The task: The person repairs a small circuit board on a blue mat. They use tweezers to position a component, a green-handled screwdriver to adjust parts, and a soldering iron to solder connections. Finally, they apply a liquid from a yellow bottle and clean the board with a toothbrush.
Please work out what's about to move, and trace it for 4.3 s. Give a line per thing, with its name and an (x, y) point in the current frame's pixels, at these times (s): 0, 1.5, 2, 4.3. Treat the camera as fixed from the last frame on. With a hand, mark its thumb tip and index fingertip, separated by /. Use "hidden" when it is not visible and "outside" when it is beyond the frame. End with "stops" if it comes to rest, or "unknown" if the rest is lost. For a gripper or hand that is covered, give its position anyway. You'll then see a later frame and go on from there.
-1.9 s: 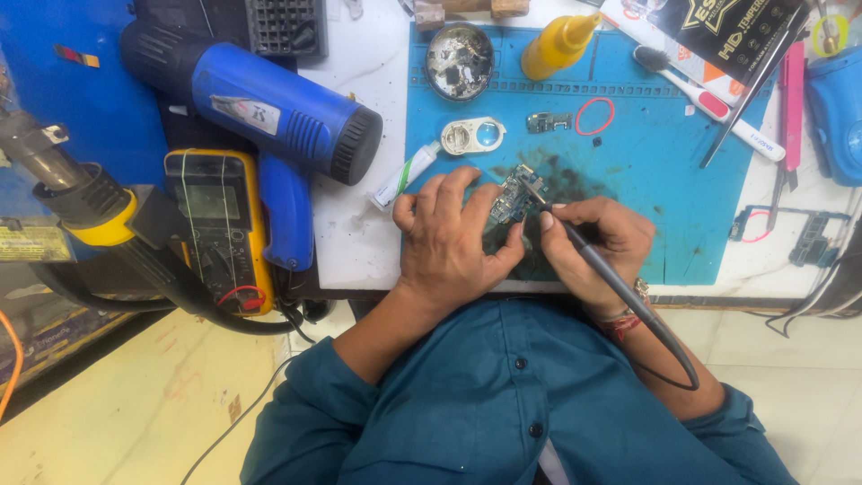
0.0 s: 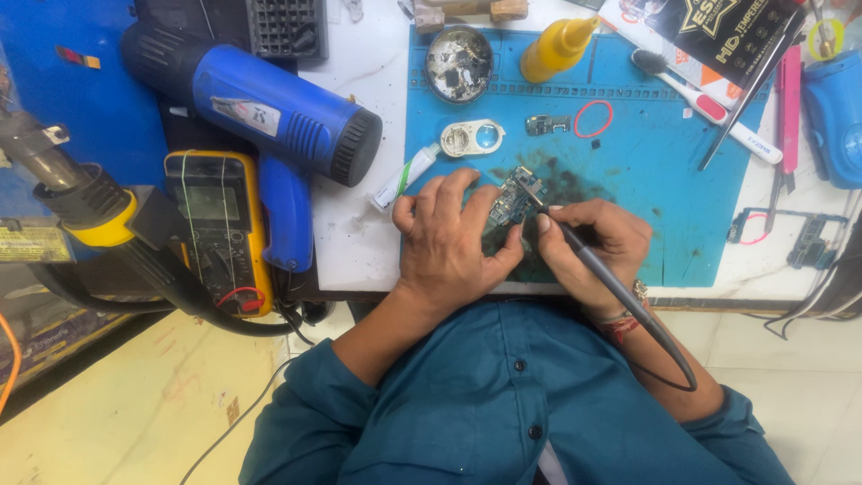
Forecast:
left hand: (518, 233)/(493, 190) (518, 232)/(494, 190) (518, 232)/(494, 189) (405, 320)/(371, 316)
right hand: (546, 216)/(557, 212) (548, 216)/(559, 214) (549, 215)/(559, 213) (302, 37)/outside

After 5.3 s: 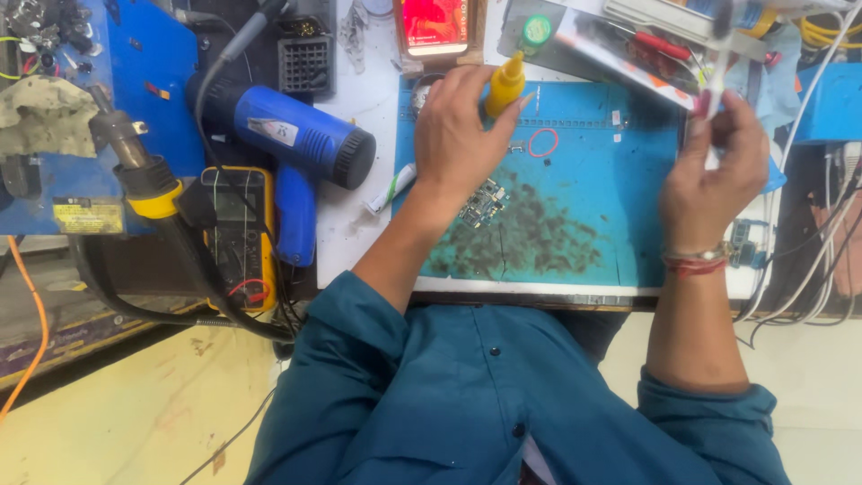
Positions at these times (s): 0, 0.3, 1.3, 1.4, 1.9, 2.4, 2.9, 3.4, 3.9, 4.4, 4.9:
small circuit board: (483, 202) (483, 202) (483, 202) (483, 202) (483, 202) (483, 202) (477, 208) (475, 218) (476, 216) (476, 208) (475, 208)
yellow squeeze bottle: (505, 86) (522, 116) (502, 129) (512, 131) (523, 72) (514, 82) stops
white and red toothbrush: (710, 92) (613, 182) (592, 205) (602, 203) (634, 201) (576, 213) (571, 191) (545, 204) (548, 204) (582, 215) (570, 209)
left hand: (524, 102)/(495, 71) (499, 138)/(505, 91) (481, 115)/(493, 103) (482, 130)/(500, 100) (535, 89)/(521, 45) (472, 183)/(458, 144) (473, 236)/(466, 203) (464, 234)/(468, 200) (465, 233)/(469, 200) (465, 234)/(469, 195) (485, 235)/(468, 193)
right hand: (696, 129)/(703, 114) (626, 199)/(609, 183) (604, 219)/(584, 206) (614, 220)/(596, 204) (636, 217)/(631, 185) (566, 218)/(563, 199) (562, 193)/(554, 186) (537, 218)/(519, 210) (537, 224)/(514, 209) (569, 220)/(563, 215) (548, 206)/(543, 185)

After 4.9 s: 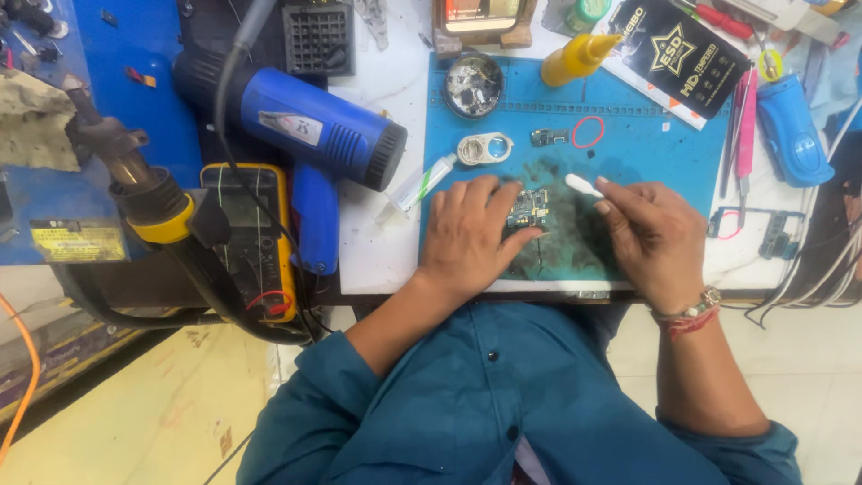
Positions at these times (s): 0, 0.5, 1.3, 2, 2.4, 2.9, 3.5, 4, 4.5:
white and red toothbrush: (630, 209) (628, 228) (615, 241) (607, 239) (607, 242) (613, 248) (604, 234) (616, 233) (601, 204)
left hand: (535, 237)/(516, 189) (535, 240)/(514, 178) (529, 236)/(512, 181) (526, 238)/(511, 184) (530, 234)/(515, 176) (528, 239)/(516, 184) (526, 232)/(515, 171) stops
right hand: (604, 204)/(601, 181) (579, 209)/(575, 199) (548, 227)/(545, 216) (544, 220)/(546, 210) (539, 215)/(540, 204) (548, 224)/(546, 211) (533, 215)/(532, 204) (545, 212)/(546, 202) (540, 211)/(534, 201)

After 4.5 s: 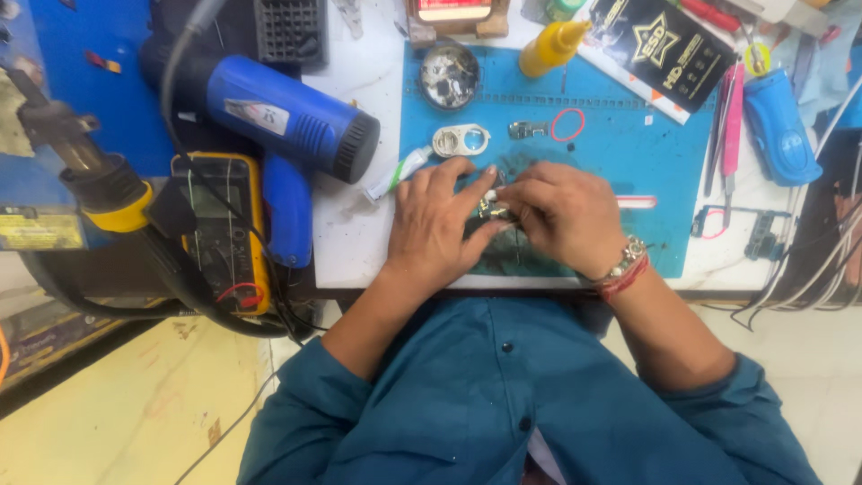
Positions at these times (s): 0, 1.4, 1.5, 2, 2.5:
yellow squeeze bottle: (552, 48) (603, 178) (612, 200) (573, 213) (579, 210)
white and red toothbrush: (572, 201) (631, 177) stops
right hand: (515, 209)/(508, 198) (588, 199)/(620, 159) (593, 212)/(629, 182) (565, 220)/(588, 188) (572, 212)/(595, 191)

